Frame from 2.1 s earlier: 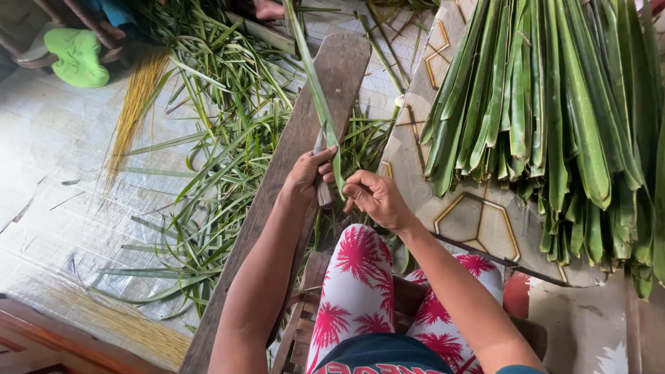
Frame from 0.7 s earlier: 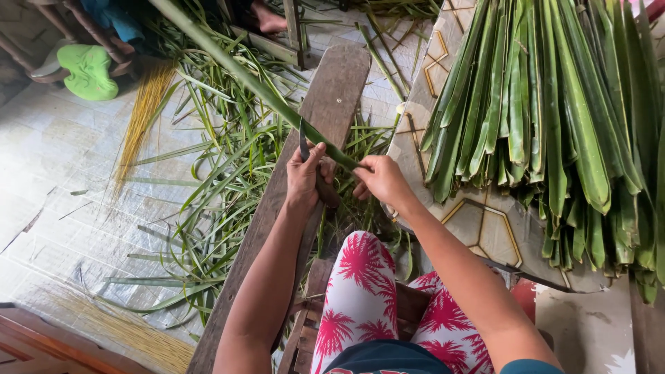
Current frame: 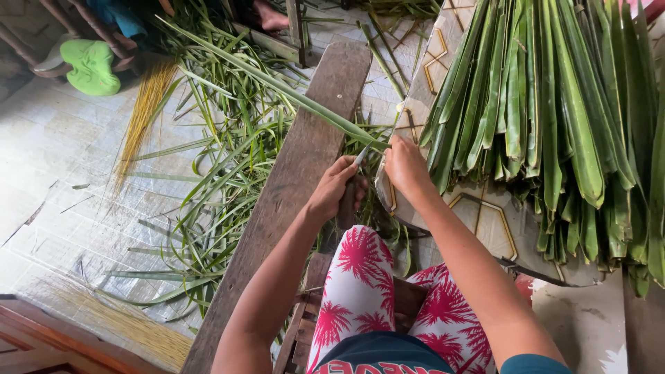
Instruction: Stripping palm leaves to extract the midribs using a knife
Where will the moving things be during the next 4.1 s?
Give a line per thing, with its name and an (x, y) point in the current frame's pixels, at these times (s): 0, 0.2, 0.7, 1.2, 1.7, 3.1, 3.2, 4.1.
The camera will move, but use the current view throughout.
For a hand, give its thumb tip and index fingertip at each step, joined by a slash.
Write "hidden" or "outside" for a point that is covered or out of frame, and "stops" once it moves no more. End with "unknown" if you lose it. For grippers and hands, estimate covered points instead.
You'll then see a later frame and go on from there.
small wooden-handled knife: (351, 185) (348, 190) (354, 195) (353, 192) (353, 194) (318, 174) (321, 177) (296, 172)
single palm leaf with thin midrib: (291, 93) (288, 92) (284, 91) (287, 91) (287, 92) (272, 103) (265, 101) (269, 114)
left hand: (357, 165)/(363, 164) (355, 170)/(361, 170) (358, 176)/(364, 174) (356, 175)/(361, 173) (357, 175)/(362, 173) (318, 149)/(322, 143) (323, 150)/(326, 143) (299, 150)/(300, 141)
right hand: (387, 154)/(390, 155) (387, 154)/(390, 154) (386, 157)/(389, 153) (386, 155)/(389, 151) (374, 170)/(378, 167) (363, 179)/(383, 148) (352, 183)/(366, 148) (380, 195)/(379, 195)

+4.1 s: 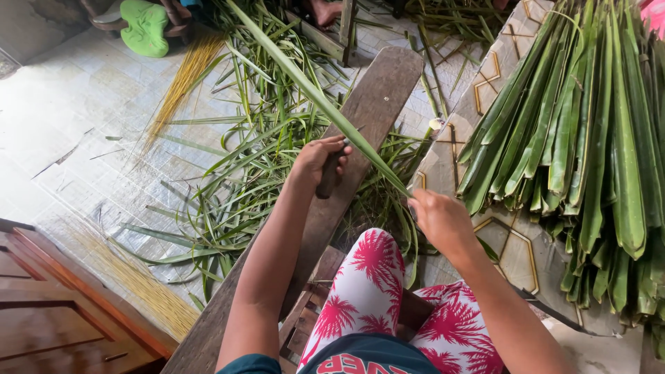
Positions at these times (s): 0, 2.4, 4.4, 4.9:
small wooden-handled knife: (334, 164) (268, 135) (344, 159) (369, 189)
single palm leaf with thin midrib: (322, 104) (448, 159) (415, 247) (385, 178)
left hand: (342, 144)/(343, 136) (269, 117)/(272, 119) (363, 142)/(365, 145) (392, 177)/(391, 178)
right hand: (414, 203)/(412, 203) (615, 262)/(608, 251) (480, 370)/(478, 372) (430, 219)/(427, 212)

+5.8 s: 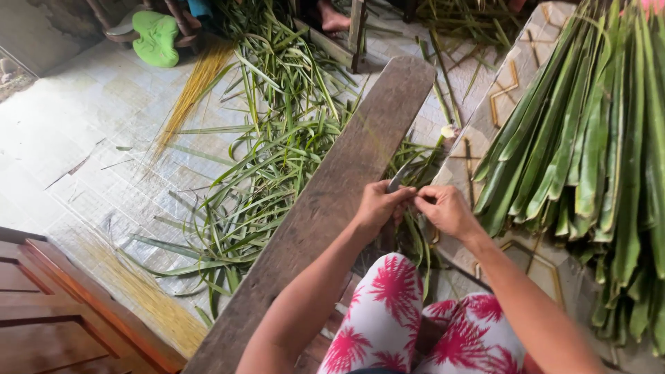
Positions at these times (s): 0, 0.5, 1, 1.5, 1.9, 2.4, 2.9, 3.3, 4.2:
small wooden-handled knife: (390, 193) (398, 212) (396, 199) (384, 193) (385, 194) (383, 197) (376, 196) (364, 189) (285, 159)
single palm leaf with thin midrib: (410, 197) (414, 199) (409, 191) (404, 184) (404, 183) (405, 186) (404, 185) (401, 190) (392, 205)
left hand: (415, 191)/(409, 195) (405, 176)/(408, 181) (404, 184)/(408, 180) (395, 181)/(400, 171) (397, 180)/(400, 174) (397, 184)/(400, 178) (392, 181)/(394, 175) (381, 172)/(383, 167) (289, 138)/(291, 130)
right hand: (413, 199)/(415, 206) (411, 206)/(415, 212) (409, 196)/(409, 194) (403, 185)/(403, 181) (404, 184)/(406, 180) (406, 185)/(408, 184) (404, 186)/(407, 184) (399, 189)/(401, 186) (394, 207)/(394, 205)

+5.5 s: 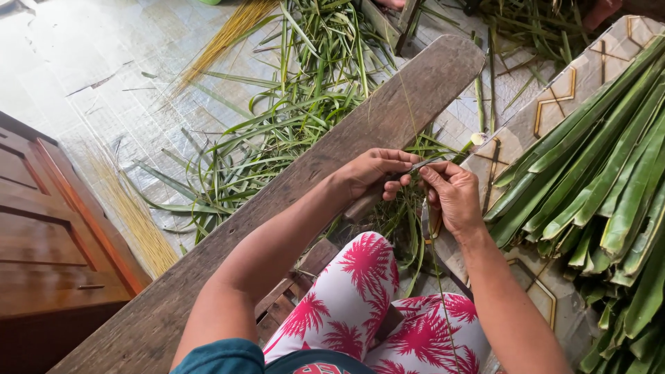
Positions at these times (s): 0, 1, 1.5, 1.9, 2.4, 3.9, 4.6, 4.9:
small wooden-handled knife: (390, 182) (355, 139) (321, 116) (276, 101) (308, 127) (307, 117) (387, 178) (375, 166)
single palm leaf with thin midrib: (421, 171) (412, 184) (410, 190) (411, 194) (425, 177) (408, 192) (421, 175) (418, 178)
left hand: (411, 165)/(419, 159) (374, 114)/(379, 108) (332, 88)/(336, 80) (279, 74)/(282, 64) (328, 104)/(317, 80) (318, 91)/(323, 82) (411, 161)/(419, 155) (397, 147)/(403, 140)
right hand: (420, 167)/(422, 168) (415, 182)/(415, 184) (412, 191)/(411, 193) (411, 192)/(412, 195) (423, 169)/(423, 172) (403, 195)/(406, 193) (421, 175)/(425, 172) (416, 178)/(420, 176)

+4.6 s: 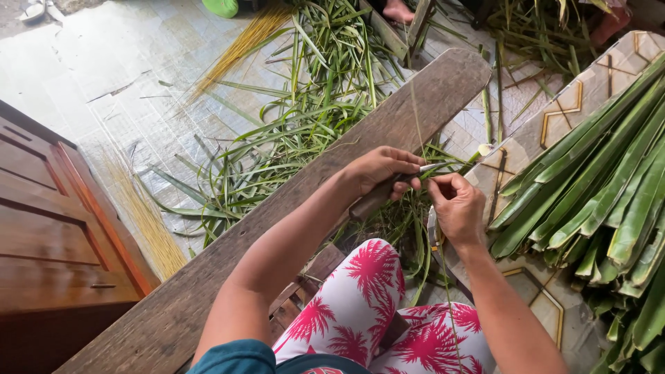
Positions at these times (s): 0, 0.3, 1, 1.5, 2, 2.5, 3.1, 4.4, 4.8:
small wooden-handled knife: (394, 184) (383, 173) (336, 139) (299, 121) (380, 177) (381, 172) (348, 125) (380, 176) (351, 145)
single palm leaf with thin midrib: (428, 182) (424, 184) (411, 192) (410, 194) (427, 183) (423, 184) (407, 195) (420, 184) (408, 192)
left hand: (418, 168)/(426, 162) (405, 154)/(410, 148) (353, 114)/(358, 107) (307, 94)/(311, 88) (407, 158)/(416, 153) (405, 154)/(412, 146) (357, 96)/(361, 84) (406, 158)/(410, 153) (368, 123)/(373, 116)
right hand: (428, 181)/(431, 179) (423, 184)/(426, 182) (411, 194)/(414, 191) (412, 196)/(413, 194) (423, 178)/(427, 179) (419, 182)/(423, 178) (405, 203)/(406, 195) (417, 185)/(420, 182) (408, 194)/(410, 190)

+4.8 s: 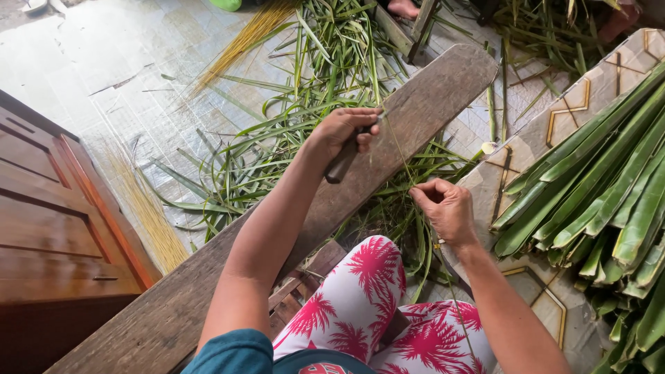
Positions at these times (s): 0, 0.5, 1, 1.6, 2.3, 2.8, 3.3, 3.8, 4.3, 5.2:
small wooden-handled knife: (355, 141) (320, 110) (394, 180) (353, 127) (405, 186) (389, 173) (363, 147) (323, 114) (391, 174) (365, 145)
single palm leaf with thin midrib: (412, 189) (409, 193) (427, 179) (416, 185) (435, 176) (428, 181) (419, 187) (415, 196) (441, 174) (422, 184)
left hand: (373, 119)/(378, 112) (325, 83)/(327, 74) (417, 165)/(426, 159) (364, 104)/(367, 95) (426, 169)/(432, 164) (413, 151)/(419, 147) (380, 123)/(385, 117) (327, 87)/(331, 79) (415, 155)/(424, 147) (381, 120)/(388, 109)
right hand: (412, 191)/(414, 187) (408, 196)/(410, 192) (424, 178)/(428, 176) (417, 186)/(417, 184) (432, 174)/(433, 176) (425, 180)/(426, 181) (419, 189)/(420, 188) (413, 198)/(414, 198) (438, 172)/(441, 173) (417, 186)/(421, 182)

